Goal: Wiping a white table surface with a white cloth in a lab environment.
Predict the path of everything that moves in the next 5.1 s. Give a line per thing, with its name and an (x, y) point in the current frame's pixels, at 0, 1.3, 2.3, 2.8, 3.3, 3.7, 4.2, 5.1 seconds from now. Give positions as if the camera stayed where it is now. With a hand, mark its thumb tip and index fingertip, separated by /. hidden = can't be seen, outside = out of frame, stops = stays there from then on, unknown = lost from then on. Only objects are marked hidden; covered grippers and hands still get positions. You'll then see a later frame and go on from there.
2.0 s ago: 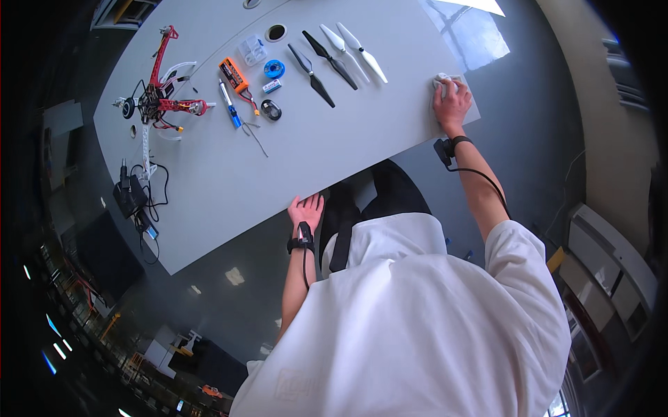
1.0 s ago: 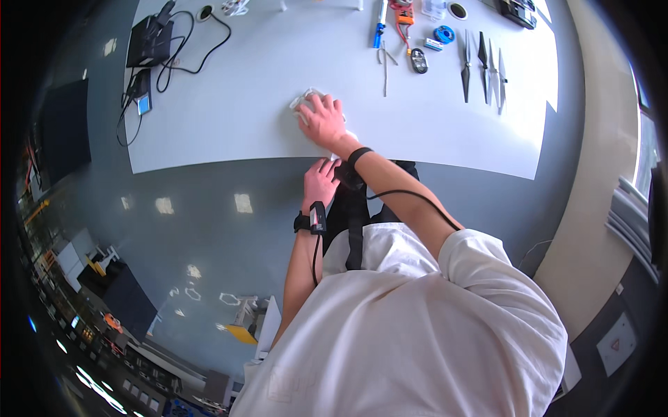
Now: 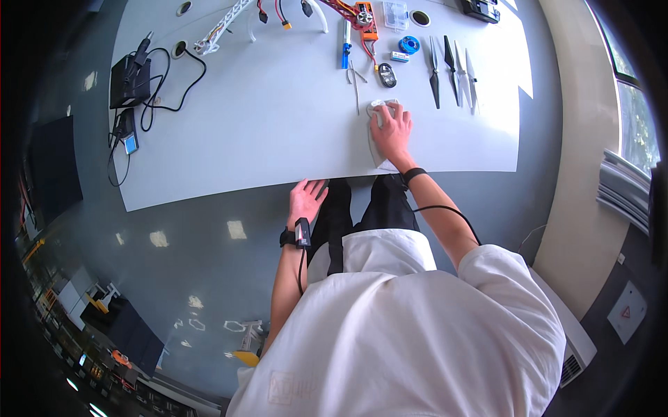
white cloth: (382, 111) (416, 125) (509, 75) (495, 139) (482, 77) (483, 34) (492, 101) (473, 41)
left hand: (306, 179)/(315, 174) (331, 167)/(334, 167) unknown
right hand: (375, 120)/(377, 111) (410, 137)/(411, 128) (504, 76)/(508, 73) (487, 144)/(492, 139) (476, 86)/(479, 79) (478, 37)/(482, 32) (486, 107)/(489, 100) (469, 46)/(471, 40)

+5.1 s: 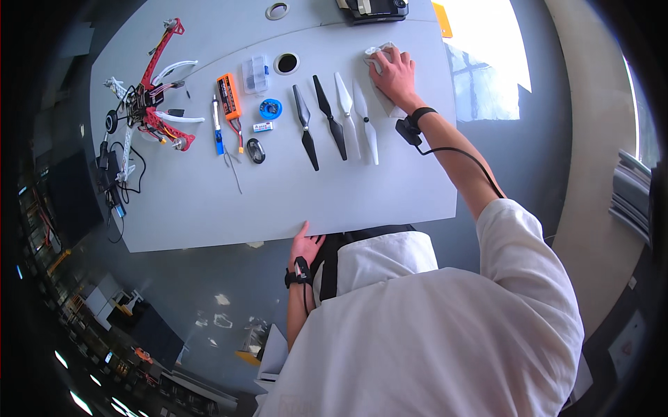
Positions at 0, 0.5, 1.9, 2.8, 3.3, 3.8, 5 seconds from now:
white cloth: (379, 55) (396, 144) (375, 177) (421, 198) (441, 197) (350, 195) (381, 197)
left hand: (306, 220)/(313, 218) (306, 219)/(311, 216) (309, 222)/(313, 216) (262, 225)/(269, 222) (243, 222)/(251, 224) (245, 219)/(253, 222) (234, 227)/(240, 225)
right hand: (374, 65)/(376, 55) (394, 159)/(392, 152) (373, 190)/(371, 182) (420, 195)/(430, 191) (466, 207)/(462, 208) (377, 206)/(370, 201) (398, 199)/(397, 201)

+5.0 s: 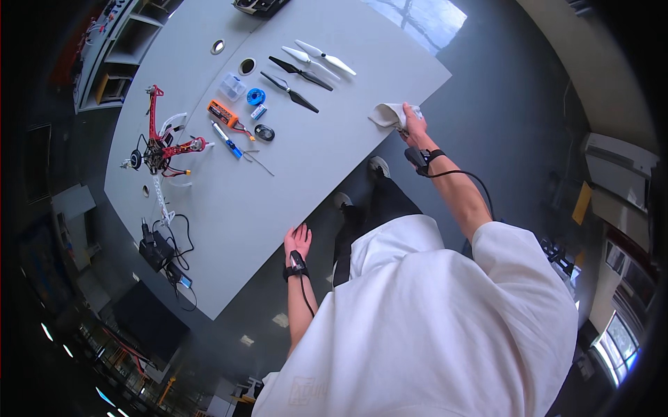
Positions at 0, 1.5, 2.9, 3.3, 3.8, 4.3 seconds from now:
white cloth: (392, 115) (293, 199) (259, 249) (266, 249) (291, 213) (251, 261)
left hand: (291, 227)/(296, 224) (238, 269)/(251, 261) (225, 296)/(232, 292) (223, 297)/(226, 293) (219, 299)/(224, 297) (216, 303)/(216, 303)
right hand: (404, 103)/(408, 111) (301, 195)/(324, 197) (263, 246)/(284, 251) (270, 243)/(277, 244) (294, 210)/(310, 210) (253, 259)/(271, 258)

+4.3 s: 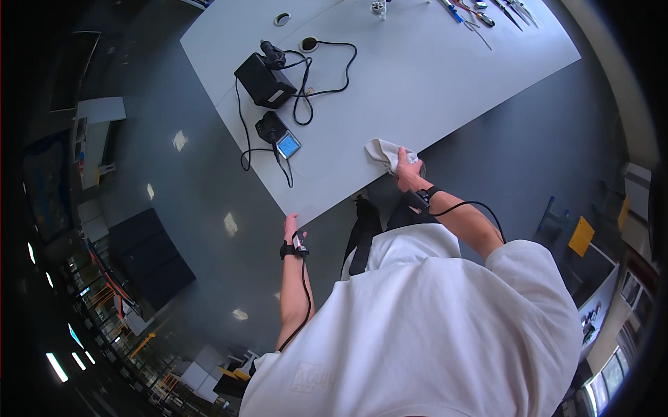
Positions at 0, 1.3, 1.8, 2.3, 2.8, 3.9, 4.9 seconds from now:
white cloth: (387, 154) (334, 185) (297, 202) (342, 164) (302, 197) (318, 190) (284, 164)
left hand: (297, 213)/(289, 218) (293, 195)/(304, 195) (288, 191)/(302, 195) (260, 203)/(271, 200) (268, 182)/(272, 179) (258, 155)/(264, 159) (260, 145)/(267, 151)
right hand: (399, 148)/(413, 159) (345, 182)/(363, 190) (302, 199)/(321, 204) (352, 162)/(374, 168) (307, 194)/(328, 198) (328, 204)/(324, 206) (293, 171)/(294, 173)

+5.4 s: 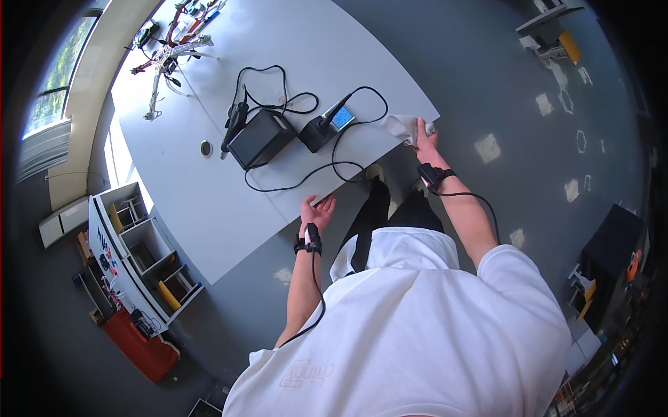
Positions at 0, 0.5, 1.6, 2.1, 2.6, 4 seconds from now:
white cloth: (405, 128) (377, 143) (355, 170) (331, 203) (382, 162) (339, 181)
left hand: (315, 194)/(324, 195) (283, 213)/(295, 211) (257, 234)/(269, 230) (247, 238)/(258, 238) (243, 247)/(255, 246) (219, 259)/(222, 264)
right hand: (419, 118)/(425, 124) (393, 138)/(401, 143) (344, 171)/(344, 170) (317, 202)/(318, 201) (374, 164)/(374, 163) (340, 192)/(346, 194)

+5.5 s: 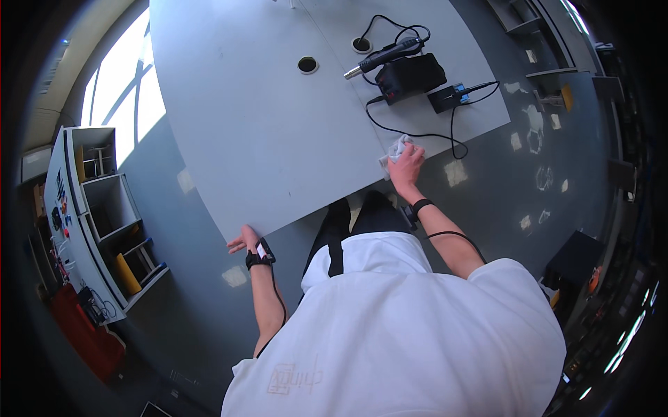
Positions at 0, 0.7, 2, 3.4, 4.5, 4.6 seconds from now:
white cloth: (397, 153) (314, 169) (274, 169) (273, 173) (236, 171) (235, 185)
left hand: (243, 223)/(231, 243) (259, 230)/(241, 243) (252, 238)/(247, 239) (247, 238)/(253, 226) stops
right hand: (391, 158)/(408, 145) (323, 174)/(312, 166) (281, 181)/(268, 166) (277, 186)/(266, 171) (245, 176)/(232, 170) (244, 188)/(232, 181)

